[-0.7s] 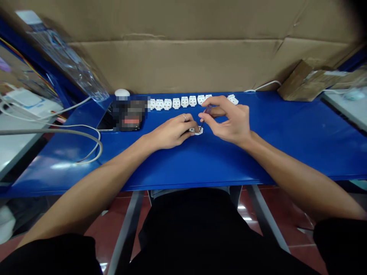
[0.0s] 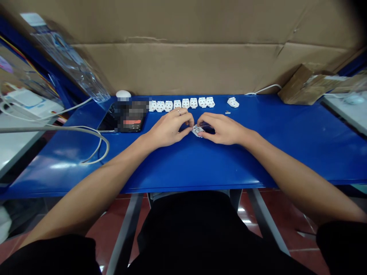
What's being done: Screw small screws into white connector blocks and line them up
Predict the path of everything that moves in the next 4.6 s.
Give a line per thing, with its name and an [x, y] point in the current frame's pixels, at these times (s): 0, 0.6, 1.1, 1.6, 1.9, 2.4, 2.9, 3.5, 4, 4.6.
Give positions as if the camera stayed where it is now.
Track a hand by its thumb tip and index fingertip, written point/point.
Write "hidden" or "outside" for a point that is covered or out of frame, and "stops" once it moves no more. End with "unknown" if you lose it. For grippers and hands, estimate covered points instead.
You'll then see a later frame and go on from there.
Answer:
white connector block: [198, 131] [216, 111] [219, 108] [220, 106] [220, 103] [218, 102] stops
white connector block: [233, 102] [233, 102] hidden hidden hidden hidden hidden [234, 103] [240, 103] [247, 121]
left hand: [191, 127]/[191, 128] [193, 130]/[192, 133] [194, 129]/[193, 133] [193, 131]/[193, 135] stops
right hand: [199, 133]/[200, 130] [217, 114]/[220, 115] [220, 112]/[222, 111] [225, 111]/[222, 109] [226, 111]/[221, 108] [221, 110]/[220, 110] [219, 111]/[219, 104] [228, 103]/[231, 100] [239, 104]/[240, 102] [244, 122]/[245, 116]

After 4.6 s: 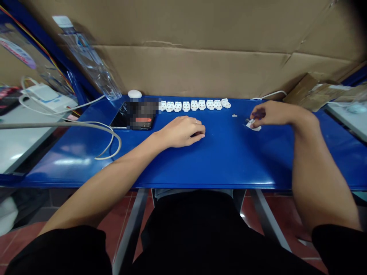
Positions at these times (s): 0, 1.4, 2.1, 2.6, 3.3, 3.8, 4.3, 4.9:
white connector block: [253, 125] [216, 133] stops
left hand: [203, 134]/[201, 138] [205, 140]/[214, 136] stops
right hand: [250, 125]/[251, 120] [242, 113]/[236, 113] [235, 116]/[233, 117] [234, 114]/[229, 114] [230, 114]/[227, 116] [230, 113]/[227, 114] [234, 112]/[230, 113] [235, 113]/[232, 114]

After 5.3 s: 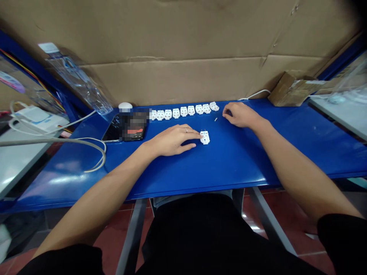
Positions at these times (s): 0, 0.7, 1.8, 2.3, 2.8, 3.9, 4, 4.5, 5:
small purple screwdriver: hidden hidden [213, 111] [215, 109] [217, 108] [220, 109] stops
left hand: [195, 145]/[205, 140] [197, 135]/[197, 135] [192, 130]/[192, 133] [193, 130]/[193, 133] [192, 129]/[194, 133] [196, 130]/[193, 132] stops
right hand: [223, 114]/[223, 116] [198, 132]/[198, 135] [217, 106]/[215, 102] [222, 102]/[220, 100] [227, 100]/[223, 97] [217, 110]/[220, 100] [216, 109]/[220, 100] [220, 106]/[222, 99] [220, 105]/[224, 98]

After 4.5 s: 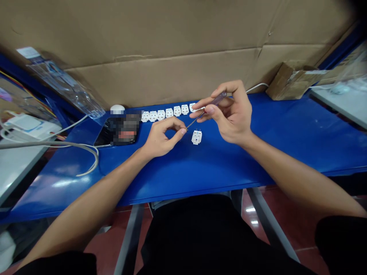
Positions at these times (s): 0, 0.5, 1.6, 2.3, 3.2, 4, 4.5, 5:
small purple screwdriver: [208, 107] [209, 107] [219, 88] hidden [206, 127] hidden hidden [200, 110]
small metal terminal piece: [208, 118] [208, 118] [208, 118] [208, 119] [192, 138] hidden hidden hidden
tiny screw: [186, 129] [187, 128] hidden hidden hidden hidden hidden [196, 130]
left hand: [186, 130]/[185, 133] [186, 130]/[184, 132] [190, 139]/[196, 132] [190, 143]/[193, 141] [191, 143]/[192, 142] [191, 142]/[195, 145] stops
right hand: [207, 107]/[211, 98] [207, 106]/[213, 97] [214, 93]/[209, 88] [210, 118]/[210, 120] [195, 140]/[195, 144] [201, 139]/[197, 145] [201, 135]/[194, 137] [199, 118]/[200, 96]

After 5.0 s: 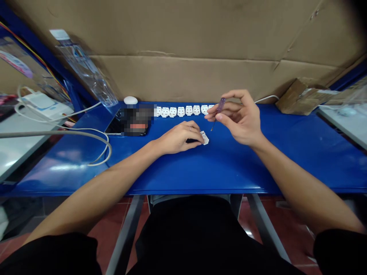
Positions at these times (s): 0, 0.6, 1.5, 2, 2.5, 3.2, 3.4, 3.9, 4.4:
small purple screwdriver: [218, 111] [209, 119] [209, 122] [209, 119] [209, 120] [209, 121] [209, 124] [208, 125] [206, 127]
right hand: [218, 118]/[219, 98] [209, 127]/[205, 109] [206, 132]/[203, 109] [208, 127]/[206, 106] [209, 128]/[204, 111] [209, 127]/[203, 113] [210, 127]/[202, 111] [208, 130]/[201, 115] [208, 132]/[199, 118]

